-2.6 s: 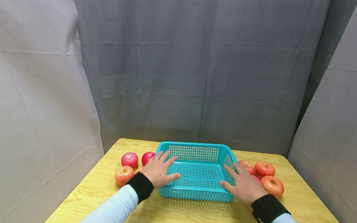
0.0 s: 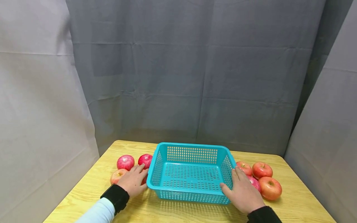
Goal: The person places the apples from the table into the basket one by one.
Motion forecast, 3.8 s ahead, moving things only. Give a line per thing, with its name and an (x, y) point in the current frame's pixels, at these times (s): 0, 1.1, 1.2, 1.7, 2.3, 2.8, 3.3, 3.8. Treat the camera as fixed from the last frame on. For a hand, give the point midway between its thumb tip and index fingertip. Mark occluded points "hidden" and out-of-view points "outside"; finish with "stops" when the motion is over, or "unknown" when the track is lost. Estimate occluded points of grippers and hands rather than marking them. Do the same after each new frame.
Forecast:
red-orange apple: (142, 180) (142, 180) (142, 180) (141, 181) (139, 167) (149, 158) (165, 157) (185, 156)
left hand: (156, 174) (155, 180) (155, 179) (153, 178) (151, 165) (160, 156) (174, 156) (193, 156)

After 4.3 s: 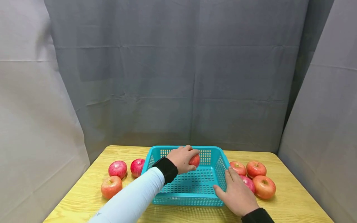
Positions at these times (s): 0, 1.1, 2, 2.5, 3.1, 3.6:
red-orange apple: (193, 160) (213, 163) (211, 165) stops
left hand: (202, 159) (222, 161) (220, 164) (219, 163) (221, 157) (212, 156)

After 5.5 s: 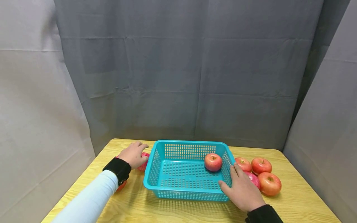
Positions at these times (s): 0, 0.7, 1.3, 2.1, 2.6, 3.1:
dark red apple: (143, 161) (143, 161) (144, 159) (141, 153) (143, 140) (158, 136)
left hand: (154, 151) (156, 156) (157, 156) (152, 151) (153, 139) (168, 135)

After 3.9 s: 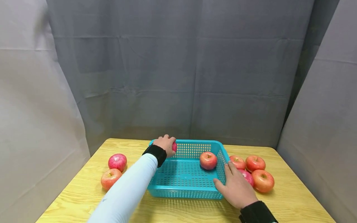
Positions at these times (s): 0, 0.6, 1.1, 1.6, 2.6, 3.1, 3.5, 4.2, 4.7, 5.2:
dark red apple: (171, 147) (167, 155) (167, 157) (167, 158) stops
left hand: (179, 146) (176, 153) (175, 157) (176, 154) (174, 147) (166, 146) (160, 145) (147, 148) (136, 152) (131, 157)

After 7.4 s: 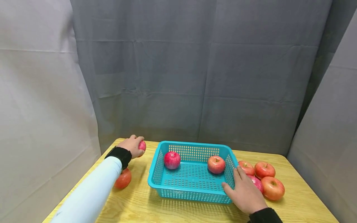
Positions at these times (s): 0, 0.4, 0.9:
pinkish-red apple: (139, 147) (147, 142) (156, 140)
left hand: (150, 144) (156, 141) (165, 139)

